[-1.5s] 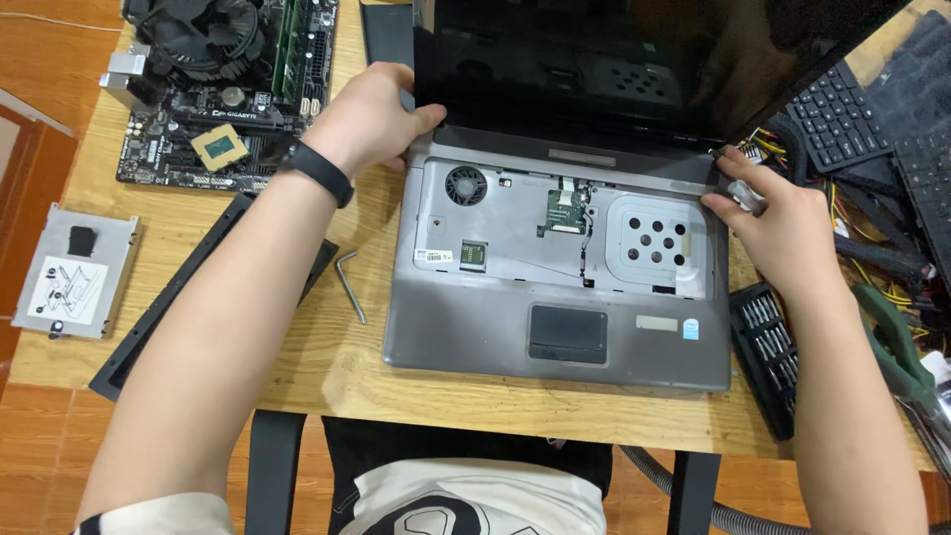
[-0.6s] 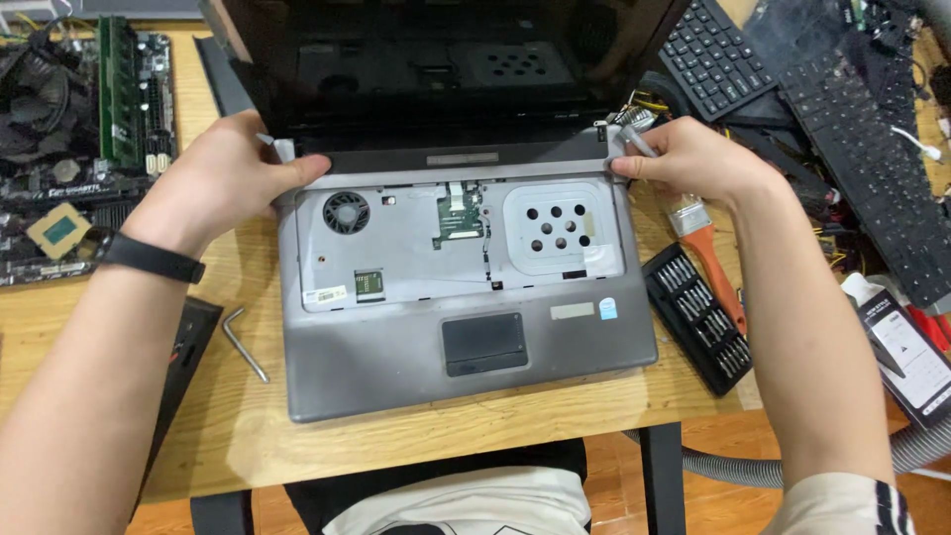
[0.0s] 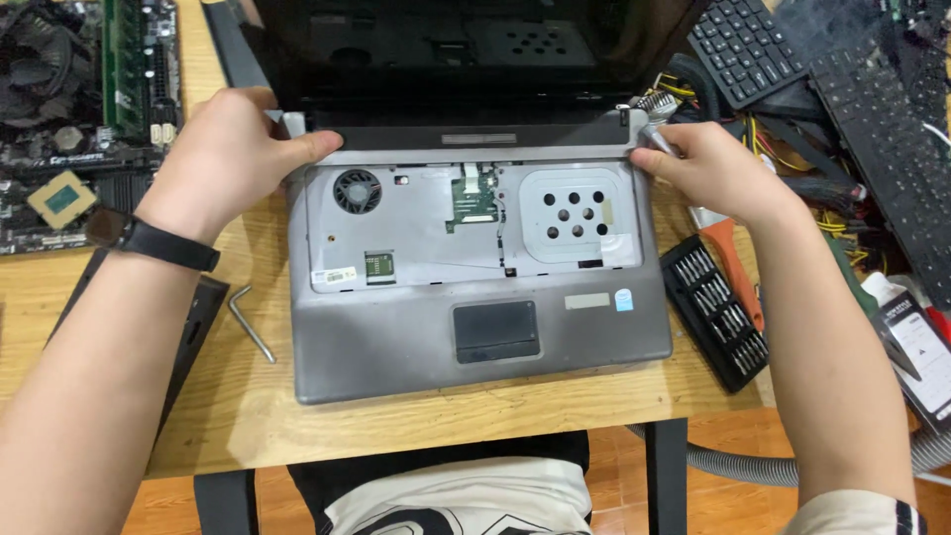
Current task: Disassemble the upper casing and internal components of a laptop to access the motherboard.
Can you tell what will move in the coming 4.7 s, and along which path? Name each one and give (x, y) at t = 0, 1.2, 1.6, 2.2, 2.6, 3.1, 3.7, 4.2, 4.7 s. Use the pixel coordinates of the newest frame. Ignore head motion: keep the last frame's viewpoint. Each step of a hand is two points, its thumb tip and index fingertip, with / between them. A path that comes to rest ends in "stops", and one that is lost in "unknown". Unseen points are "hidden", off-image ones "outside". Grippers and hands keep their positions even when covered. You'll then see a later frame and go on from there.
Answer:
silver and black hinge cover strip: (475, 141) (476, 206) (478, 210) (505, 195) (503, 191) (500, 182) (502, 186) (507, 183) (512, 186)
silver precision screwdriver: (661, 143) (671, 171) (694, 188) (682, 230) stops
left hand: (332, 147)/(295, 126) (309, 191)/(292, 183) (346, 198)/(324, 167) (544, 225)/(532, 146) (539, 214)/(525, 138) (538, 209)/(524, 132) (538, 208)/(524, 132) (542, 212)/(526, 130) (542, 218)/(530, 134)
right hand: (634, 160)/(639, 162) (644, 195)/(645, 182) (677, 188)/(691, 177) unknown

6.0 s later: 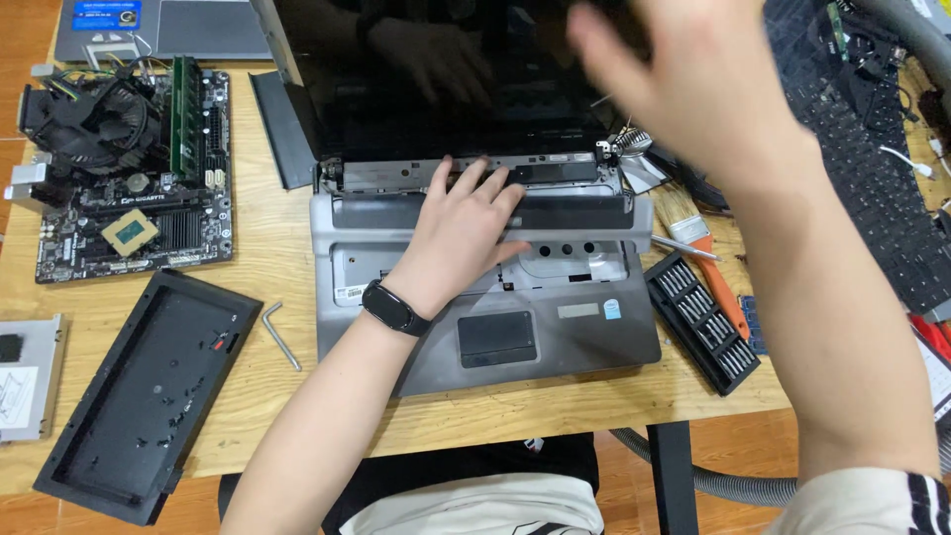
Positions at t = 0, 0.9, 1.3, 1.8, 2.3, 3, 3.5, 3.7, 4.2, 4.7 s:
silver and black hinge cover strip: (508, 218) (487, 187) (483, 185) (474, 183) (477, 180) (474, 181) (484, 181) (564, 191) (818, 246) (818, 250)
display cable with silver connector: hidden hidden hidden hidden hidden hidden hidden hidden (426, 199) (392, 195)
left hand: (525, 252)/(517, 191) (459, 212)/(472, 170) (469, 214)/(471, 167) (468, 212)/(464, 165) (464, 212)/(465, 167) (463, 210)/(464, 165) (469, 210)/(478, 157) (451, 213)/(455, 140) (328, 211)/(331, 189) (335, 212)/(334, 199)
right hand: (585, 57)/(604, 15) (573, 213)/(564, 162) (498, 234)/(498, 222) (484, 230)/(494, 225) (469, 227)/(493, 216) (485, 216)/(486, 215) (511, 207)/(510, 149) (603, 230)/(605, 165) (845, 284)/(863, 246) (562, 241)/(557, 212)

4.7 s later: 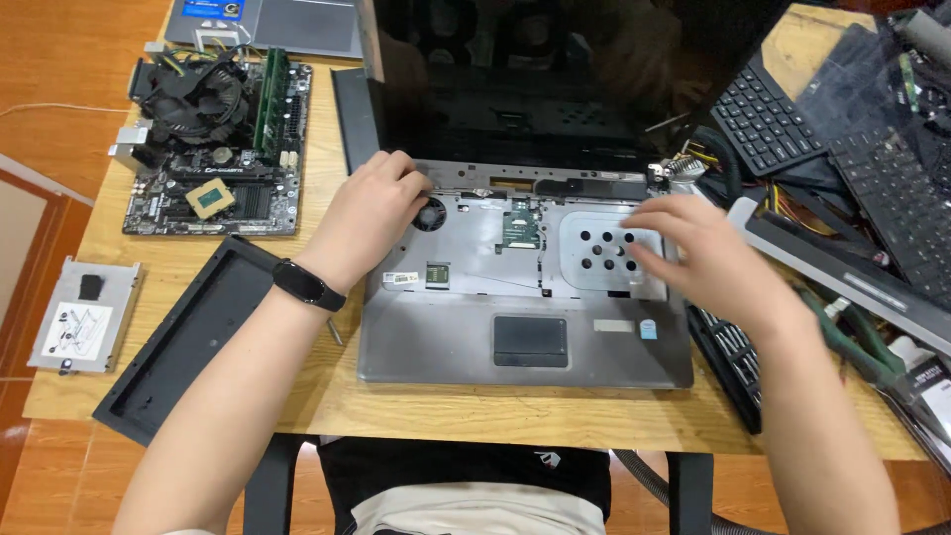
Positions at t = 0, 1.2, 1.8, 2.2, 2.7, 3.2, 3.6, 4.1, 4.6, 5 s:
gray laptop top case with touchpad: (528, 285) (528, 285) (528, 285) (537, 292) (540, 294) (543, 299) (533, 295) stops
display cable with silver connector: (473, 193) (485, 202) (485, 202) (485, 202) (485, 202) (485, 202) (491, 197) (474, 192) stops
left hand: (421, 202)/(422, 189) (399, 208)/(402, 205) (490, 364)/(491, 300) (479, 411)/(519, 336) (480, 409)/(521, 333) (482, 418)/(522, 338) (456, 206)/(463, 198) (448, 206)/(457, 195) (430, 204)/(444, 195) (444, 207)/(454, 200)
right hand: (632, 254)/(629, 225) (554, 290)/(548, 250) (573, 413)/(542, 312) (578, 417)/(551, 324) (576, 419)/(551, 329) (579, 429)/(556, 335) (551, 284)/(541, 248) (491, 201)/(488, 191) (505, 203)/(497, 194) (494, 202)/(497, 196)

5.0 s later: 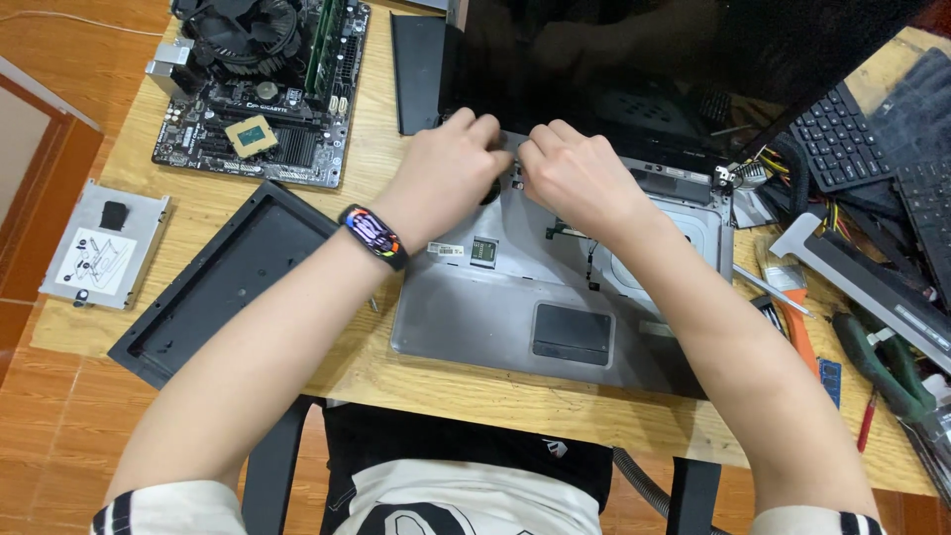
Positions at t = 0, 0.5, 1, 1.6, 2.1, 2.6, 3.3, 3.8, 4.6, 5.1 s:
display cable with silver connector: (513, 160) (518, 164) (503, 155) (498, 155) (499, 153) (536, 169) (542, 172) stops
left hand: (486, 170)/(498, 163) (497, 161)/(496, 152) (469, 159)/(473, 150) (453, 143)/(453, 130) (455, 139)/(450, 134) (523, 172)/(519, 159) (521, 168)/(519, 160) (538, 183)/(533, 163) (531, 165)/(535, 156) (531, 166)/(525, 160)
right hand: (538, 172)/(543, 166) (528, 174)/(531, 161) (525, 172)/(525, 159) (525, 170)/(528, 158) (528, 171)/(527, 159) (563, 178)/(556, 170) (557, 190)/(558, 176) (563, 188)/(566, 174) (558, 177)/(564, 170) (562, 175)/(563, 172)

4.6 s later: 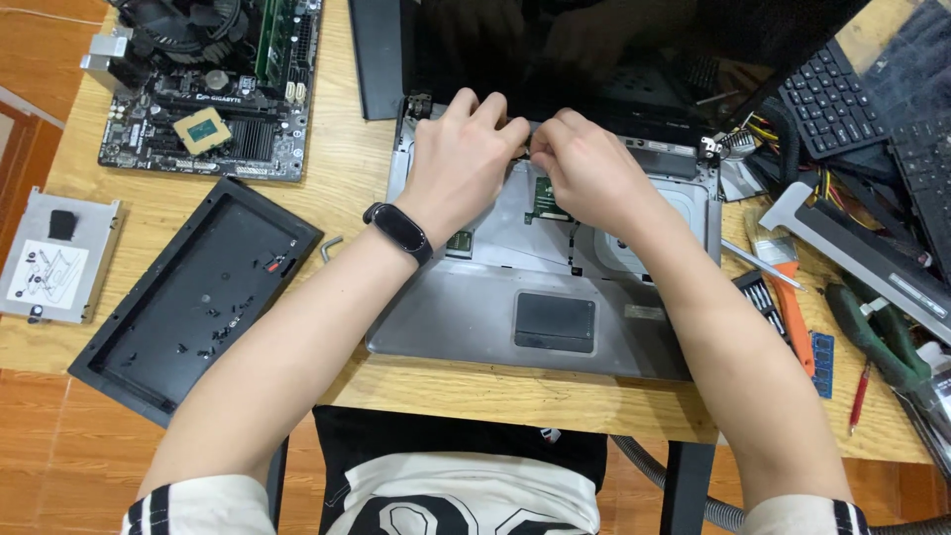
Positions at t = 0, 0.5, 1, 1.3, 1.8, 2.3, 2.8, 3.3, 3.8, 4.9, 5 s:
display cable with silver connector: (526, 150) (522, 150) (518, 152) (515, 152) (512, 153) (516, 150) (527, 150) (521, 153) (517, 162) (491, 140) (490, 142)
left hand: (506, 148)/(509, 139) (507, 150)/(499, 143) (504, 148)/(498, 138) (501, 153)/(494, 143) (499, 147)/(492, 137) (497, 154)/(490, 151) (501, 156)/(492, 148) (494, 151)/(483, 148) (495, 156)/(487, 142) (489, 194)/(496, 131) (490, 193)/(493, 131)
right hand: (536, 159)/(542, 151) (541, 156)/(542, 153) (531, 157)/(539, 150) (527, 160)/(539, 152) (523, 157)/(532, 147) (530, 148)/(538, 141) (537, 158)/(537, 138) (540, 156)/(538, 142) (507, 172)/(512, 157) (508, 156)/(510, 141) (501, 150)/(503, 135)

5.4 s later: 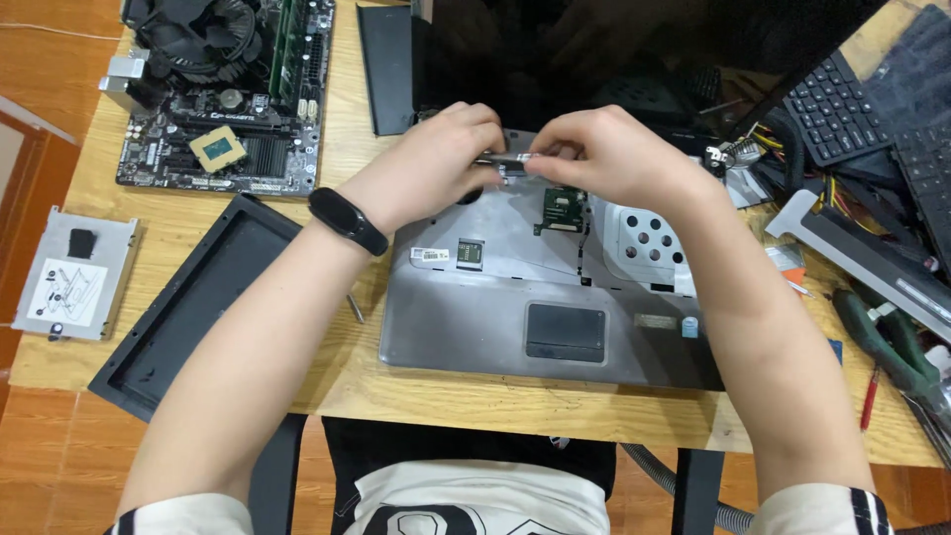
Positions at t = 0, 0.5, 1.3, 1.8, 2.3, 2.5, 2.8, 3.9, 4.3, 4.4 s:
gray laptop top case with touchpad: (556, 276) (556, 276) (556, 276) (568, 283) (576, 278) (583, 277) (580, 260) (585, 254) (583, 245) (583, 238)
display cable with silver connector: (507, 159) (544, 179) stops
left hand: (496, 185)/(494, 155) (435, 140)/(433, 123) (465, 329)/(460, 272) (493, 410)/(527, 316) (496, 407)/(524, 311) (498, 405)/(523, 316) (501, 401)/(513, 320) (503, 389)/(496, 333) (500, 401)/(516, 380) (535, 436)/(545, 431)
right hand: (534, 167)/(538, 154) (666, 240)/(659, 227) (721, 363)/(739, 324) (666, 420)/(676, 325) (658, 442)/(654, 429) (621, 449)/(612, 428) (602, 367)/(604, 342) (591, 328)/(601, 294) (592, 336)/(598, 316) (588, 335)/(598, 317)

